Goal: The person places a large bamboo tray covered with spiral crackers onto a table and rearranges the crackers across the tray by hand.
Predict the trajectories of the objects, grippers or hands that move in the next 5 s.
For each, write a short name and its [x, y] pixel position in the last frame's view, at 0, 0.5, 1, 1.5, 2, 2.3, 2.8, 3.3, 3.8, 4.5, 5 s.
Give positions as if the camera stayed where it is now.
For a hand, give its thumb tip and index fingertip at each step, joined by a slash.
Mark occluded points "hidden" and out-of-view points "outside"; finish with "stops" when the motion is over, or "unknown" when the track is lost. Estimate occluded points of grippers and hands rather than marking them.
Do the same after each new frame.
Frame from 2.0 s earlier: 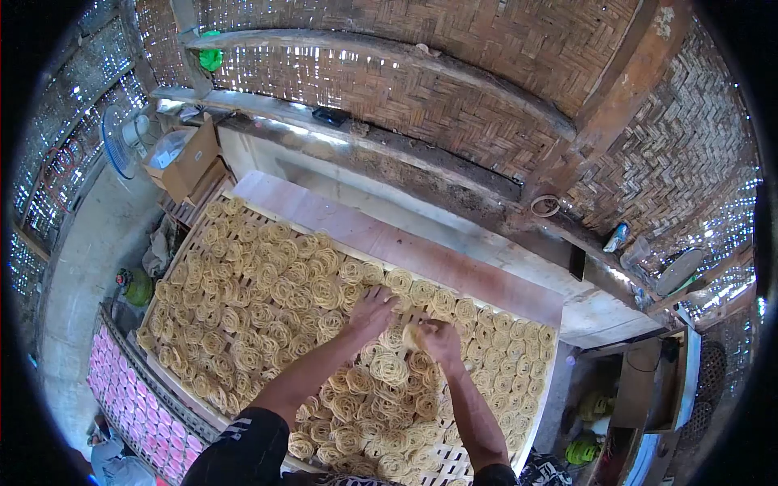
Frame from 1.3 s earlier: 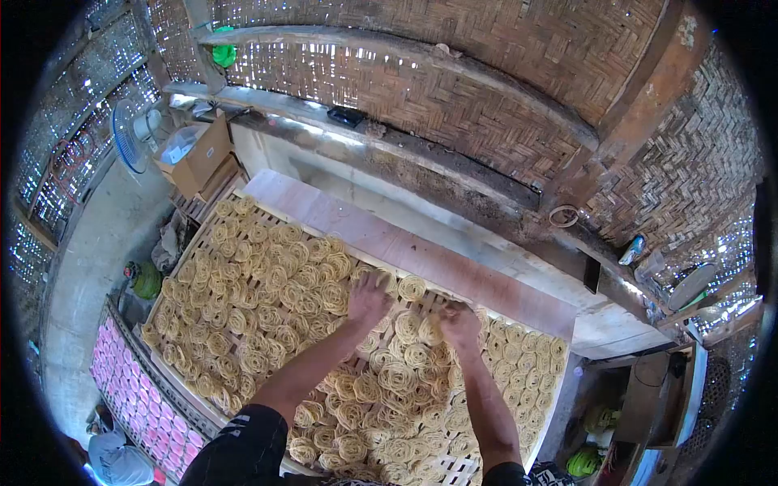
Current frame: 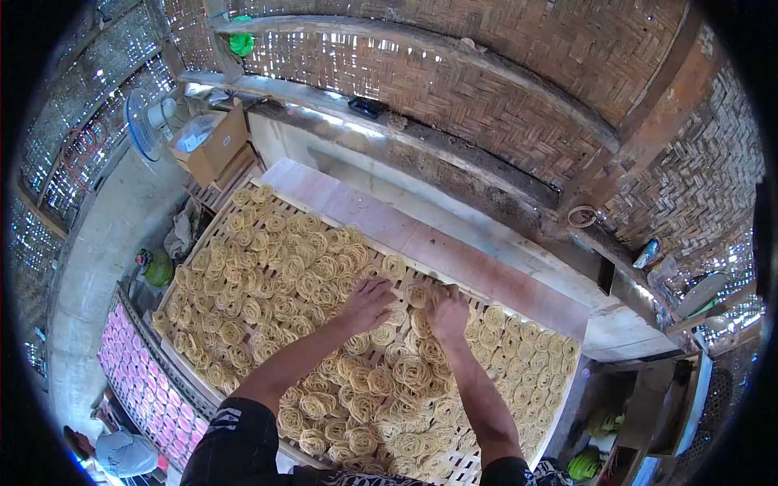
spiral cracker: hidden hidden hidden hidden hidden [446, 315] [472, 316] [454, 308] stops
left hand: [390, 313]/[394, 294] [377, 340]/[378, 321] [382, 347]/[380, 326] [375, 316]/[379, 305] [442, 340]/[453, 321] [459, 344]/[462, 330] [466, 312]/[463, 307] [459, 362]/[458, 346] [453, 333]/[451, 326] [442, 341]/[447, 328] [447, 361]/[446, 357]
right hand: [426, 301]/[431, 292] [397, 319]/[402, 311] [423, 313]/[426, 308] [492, 316]/[508, 306] [504, 321]/[509, 316] [485, 345]/[494, 334] [502, 334]/[504, 327] [468, 362]/[481, 347] [485, 359]/[501, 351] [494, 364]/[500, 355] [466, 390]/[467, 381]

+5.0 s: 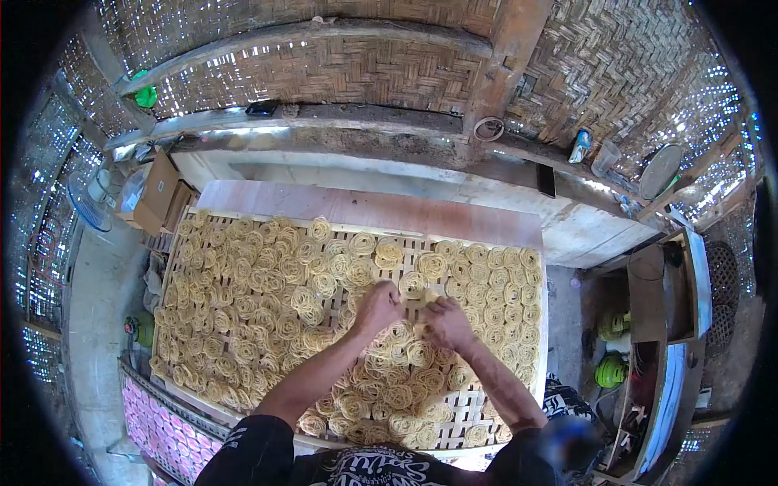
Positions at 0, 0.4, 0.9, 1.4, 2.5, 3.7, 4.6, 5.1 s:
spiral cracker: hidden [393, 338] [398, 308] [394, 310] hidden hidden hidden hidden
left hand: [396, 304]/[392, 299] [399, 344]/[402, 328] [384, 307]/[383, 300] [387, 353]/[384, 326] [455, 350]/[447, 329] [445, 326]/[455, 319] [453, 291]/[444, 282] [454, 300]/[449, 281]
right hand: [426, 326]/[424, 317] [419, 344]/[419, 330] [429, 351]/[432, 342] [413, 356]/[413, 346] [472, 353]/[481, 336] [485, 326]/[486, 311] [472, 302]/[486, 281] [486, 294]/[486, 289]

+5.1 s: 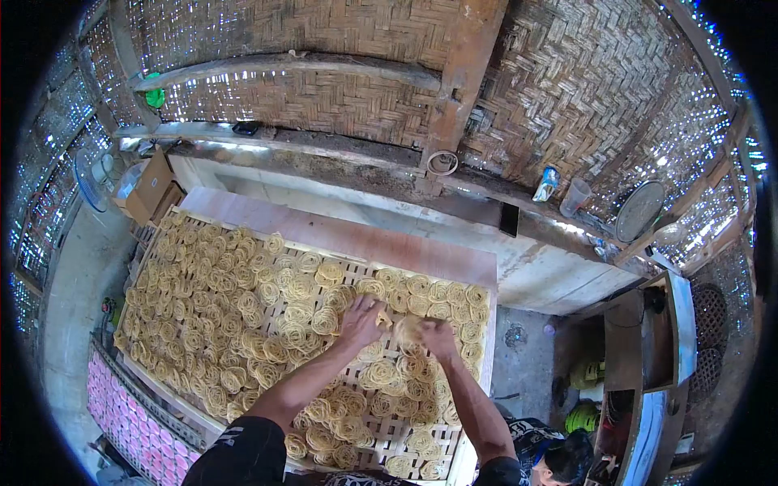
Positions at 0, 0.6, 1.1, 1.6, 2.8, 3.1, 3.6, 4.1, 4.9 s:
spiral cracker: hidden hidden [427, 306] [407, 311] hidden hidden hidden hidden hidden
spiral cracker: hidden hidden hidden hidden hidden [428, 290] [398, 276] stops
left hand: [384, 325]/[380, 306] [399, 314]/[400, 287] [400, 291]/[400, 278] [367, 307]/[363, 297] [433, 299]/[432, 282] [437, 295]/[436, 282] [411, 295]/[413, 278] [437, 312]/[440, 297] [439, 340]/[435, 321]
right hand: [420, 324]/[422, 320] [418, 304]/[419, 287] [430, 300]/[427, 295] [416, 312]/[414, 302] [447, 301]/[466, 280] [454, 296]/[466, 285] [435, 311]/[446, 297] [461, 320]/[470, 304] [453, 328]/[471, 310]

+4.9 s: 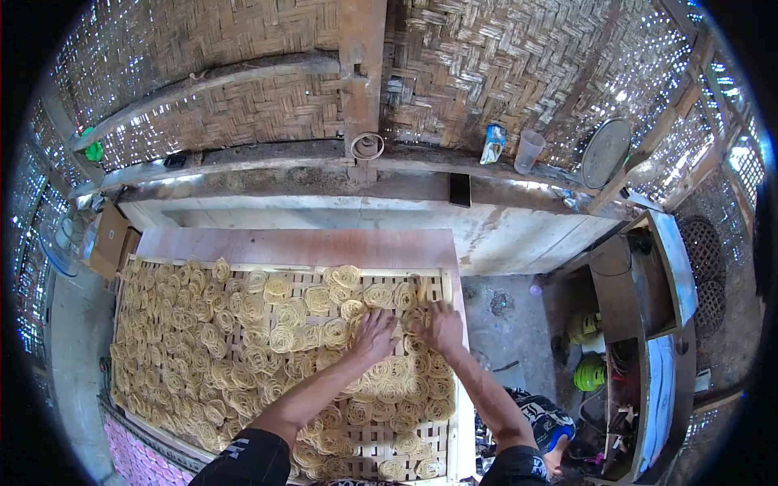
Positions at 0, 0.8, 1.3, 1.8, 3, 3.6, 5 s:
spiral cracker: [416, 320] [410, 320] [420, 301] stops
spiral cracker: hidden hidden [440, 345] [425, 332] stops
spiral cracker: hidden hidden hidden hidden hidden [378, 371] [335, 370]
left hand: [401, 337]/[393, 318] [406, 352]/[402, 337] [416, 349]/[411, 332] [416, 363]/[417, 343] [399, 381]/[400, 370] [384, 377]/[380, 360] [354, 385]/[350, 375]
right hand: [412, 321]/[429, 298] [413, 308]/[415, 309] [433, 351]/[439, 332] [441, 328]/[445, 320] [419, 400]/[428, 382] [412, 388]/[423, 382] [391, 420]/[395, 407]

